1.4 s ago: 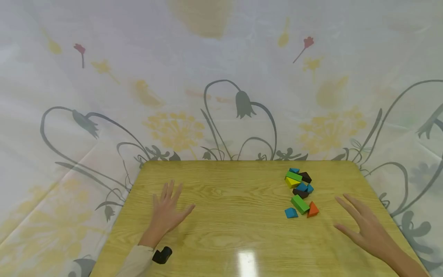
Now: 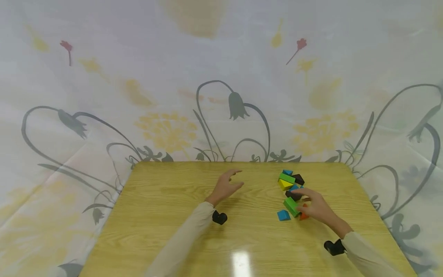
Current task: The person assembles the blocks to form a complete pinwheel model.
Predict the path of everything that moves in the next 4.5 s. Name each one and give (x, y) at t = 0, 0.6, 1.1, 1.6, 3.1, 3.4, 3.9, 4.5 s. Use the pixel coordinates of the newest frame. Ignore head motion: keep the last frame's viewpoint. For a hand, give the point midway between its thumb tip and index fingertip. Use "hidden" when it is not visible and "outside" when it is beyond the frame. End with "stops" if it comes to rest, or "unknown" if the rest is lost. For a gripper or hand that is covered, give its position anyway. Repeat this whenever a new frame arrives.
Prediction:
green rectangular block: (287, 178) (287, 178) (287, 178) (289, 179) (270, 187) (260, 192) (242, 216) (236, 238)
left hand: (245, 176) (267, 173) (280, 172) (285, 181) (274, 187) (264, 192) (246, 215) (240, 238)

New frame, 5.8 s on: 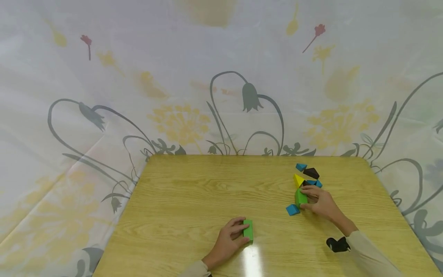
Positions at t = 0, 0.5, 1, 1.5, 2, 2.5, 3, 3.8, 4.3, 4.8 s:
green rectangular block: (301, 198) (290, 195) (273, 199) (262, 202) (252, 208) (248, 211) stops
right hand: (300, 197) (288, 194) (272, 198) (260, 202) (252, 206) (248, 210) (247, 212) (252, 210) (265, 203) (284, 199)

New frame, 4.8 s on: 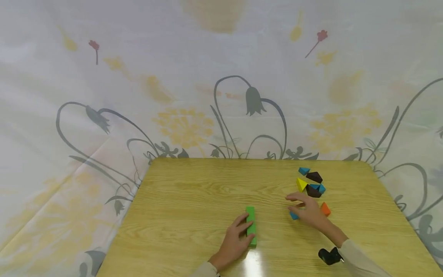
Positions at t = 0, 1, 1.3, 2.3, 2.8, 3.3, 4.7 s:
small blue triangular block: (293, 215) (294, 216) (295, 218) (289, 219) (287, 220) (283, 215) (261, 200)
right hand: (287, 202) (296, 213) (296, 217) (289, 216) (288, 217) (284, 212) (261, 198)

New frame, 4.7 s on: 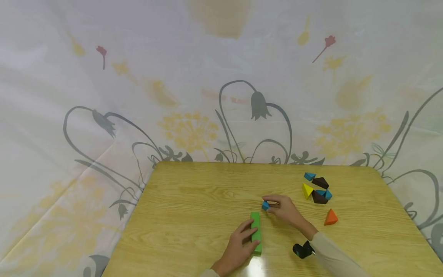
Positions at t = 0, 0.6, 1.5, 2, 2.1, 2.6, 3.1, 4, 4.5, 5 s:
small blue triangular block: (266, 205) (255, 206) stops
right hand: (266, 203) (255, 204) (253, 207) (254, 207) (254, 207) (259, 205) (274, 205) (307, 207) (320, 209) (329, 212)

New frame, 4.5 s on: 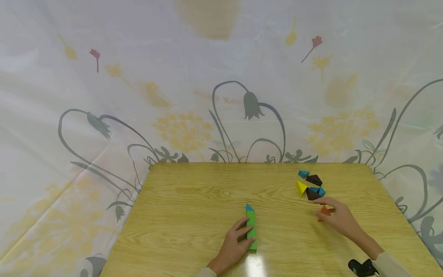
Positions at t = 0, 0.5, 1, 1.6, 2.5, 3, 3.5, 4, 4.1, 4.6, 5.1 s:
orange triangular block: (325, 212) (325, 212) (324, 215) (321, 217) (317, 219) (312, 217) (299, 210) (287, 206) (285, 206) (277, 204) (268, 204)
right hand: (313, 206) (322, 208) (325, 209) (323, 213) (316, 218) (312, 216) (299, 209) (288, 205) (286, 205) (278, 203) (268, 202)

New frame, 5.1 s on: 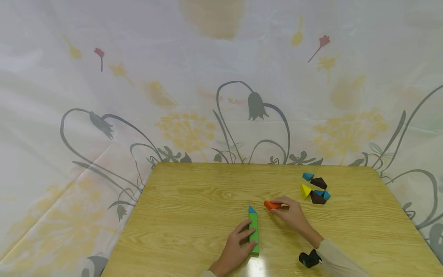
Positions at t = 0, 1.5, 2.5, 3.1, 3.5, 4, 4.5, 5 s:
orange triangular block: (271, 206) (257, 207) stops
right hand: (271, 204) (257, 206) (255, 207) (263, 203) (278, 200) (298, 194) (316, 188) (324, 189)

